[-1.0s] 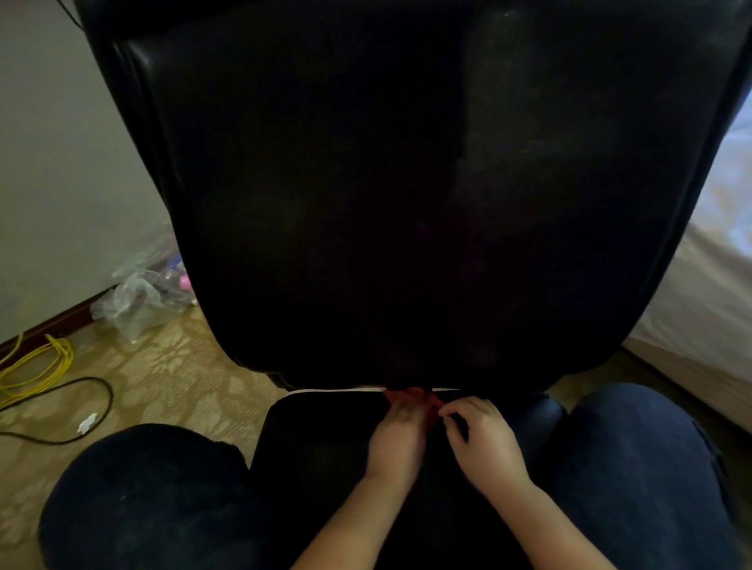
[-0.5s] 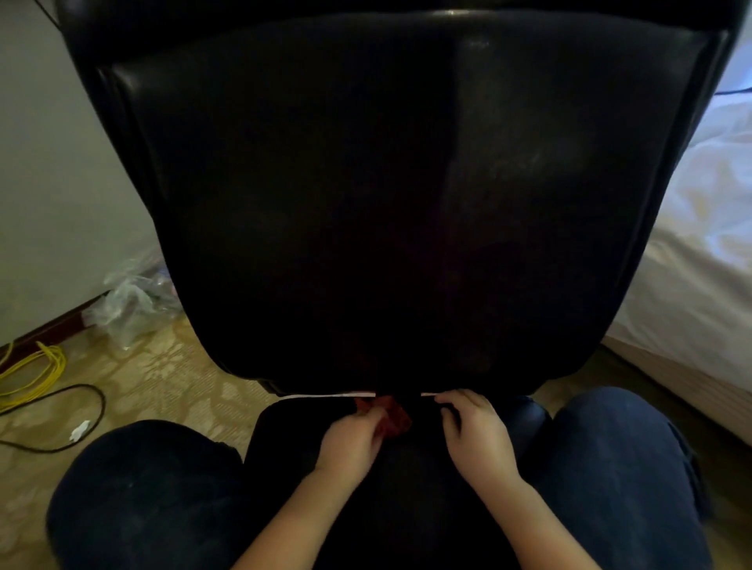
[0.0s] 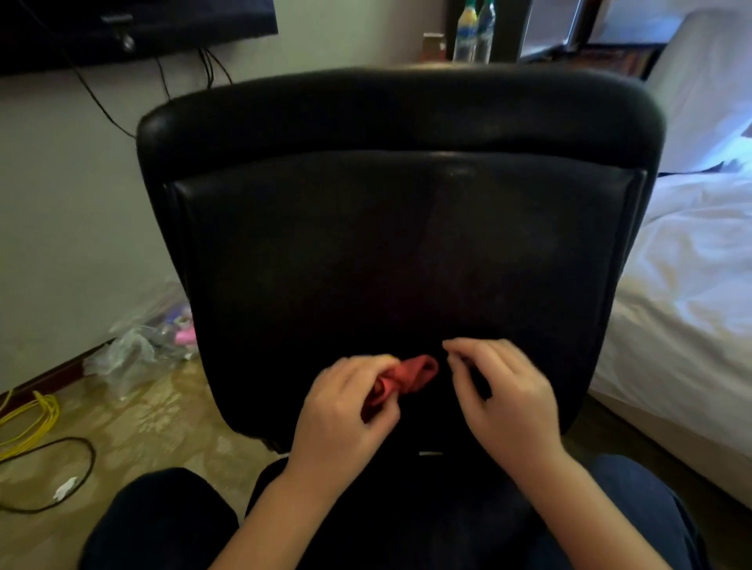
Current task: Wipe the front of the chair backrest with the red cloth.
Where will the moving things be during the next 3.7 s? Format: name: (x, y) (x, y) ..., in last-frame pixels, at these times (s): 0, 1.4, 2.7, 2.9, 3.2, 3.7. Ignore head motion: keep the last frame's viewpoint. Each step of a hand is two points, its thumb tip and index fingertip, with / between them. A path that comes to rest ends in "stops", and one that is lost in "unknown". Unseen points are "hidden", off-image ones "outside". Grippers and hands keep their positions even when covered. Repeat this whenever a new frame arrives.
red cloth: (398, 378) (395, 73) (493, 36) (502, 66) (624, 168) outside
black leather office chair: (399, 306) (430, 288) (492, 337) (516, 368) (561, 432) outside
left hand: (392, 391)/(396, 359) (389, 88)/(378, 63) (463, 67)/(478, 37) (479, 95)/(490, 63) (624, 194)/(623, 157) outside
right hand: (460, 355)/(450, 344) (469, 86)/(470, 72) (586, 127)/(650, 61) (656, 154)/(744, 83) outside outside

